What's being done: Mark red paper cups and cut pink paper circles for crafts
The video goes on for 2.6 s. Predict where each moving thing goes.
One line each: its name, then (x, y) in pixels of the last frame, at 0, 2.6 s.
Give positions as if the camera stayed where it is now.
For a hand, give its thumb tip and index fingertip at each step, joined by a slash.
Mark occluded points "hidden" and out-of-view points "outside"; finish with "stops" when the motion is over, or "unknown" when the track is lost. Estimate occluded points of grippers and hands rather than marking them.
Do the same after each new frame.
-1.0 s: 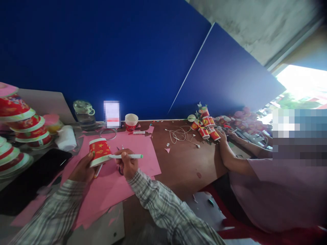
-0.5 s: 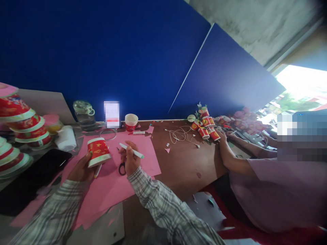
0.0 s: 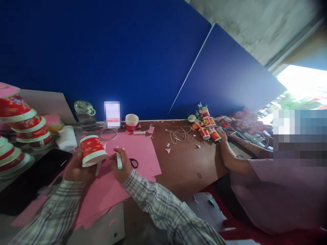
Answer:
red patterned paper cup: (93, 150) (85, 156)
white marker with green end: (119, 160) (119, 152)
left hand: (79, 152)/(91, 145) (71, 156)/(99, 146)
right hand: (111, 162)/(114, 150) (118, 153)/(117, 146)

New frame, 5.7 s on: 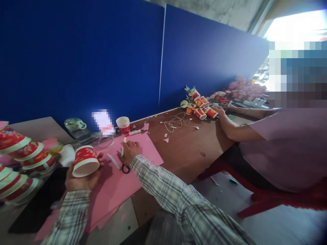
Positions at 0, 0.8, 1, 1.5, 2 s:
red patterned paper cup: (86, 162) (83, 162) (89, 160) (97, 160) (99, 160)
white marker with green end: (124, 148) (109, 148) stops
white marker with yellow end: (113, 161) (111, 153) (115, 143) (118, 150) (117, 165)
right hand: (118, 154)/(121, 143) (116, 159)/(113, 152) (118, 151)/(112, 146) (116, 152)/(117, 147) (114, 165)/(109, 163)

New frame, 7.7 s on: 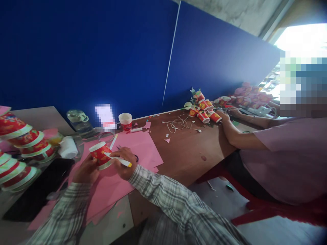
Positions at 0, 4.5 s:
red patterned paper cup: (102, 155) (96, 147)
white marker with yellow end: (119, 160) (127, 146)
right hand: (114, 159)/(110, 157) (120, 151)/(123, 140)

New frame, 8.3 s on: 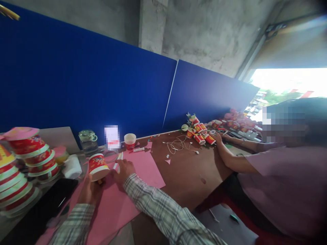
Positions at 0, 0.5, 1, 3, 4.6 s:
red patterned paper cup: hidden (97, 167) (86, 169) (99, 167) (93, 167)
white marker with yellow end: (121, 159) (118, 165) (115, 174) (125, 165) (113, 180)
right hand: (112, 171)/(116, 161) (116, 173)/(112, 165) (112, 181)/(108, 175) (118, 174)/(119, 163) (110, 184)/(105, 180)

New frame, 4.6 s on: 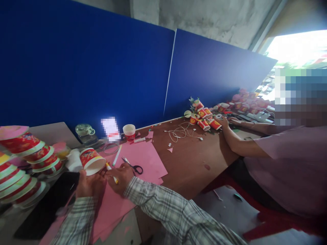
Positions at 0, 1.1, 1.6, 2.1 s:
white marker with green end: (117, 155) (117, 155) (118, 155) (106, 176)
white marker with yellow end: (112, 173) (126, 151) (133, 152) (133, 152)
right hand: (110, 176)/(105, 173) (112, 169)/(114, 158) (113, 169)/(115, 165) (108, 187)/(104, 185)

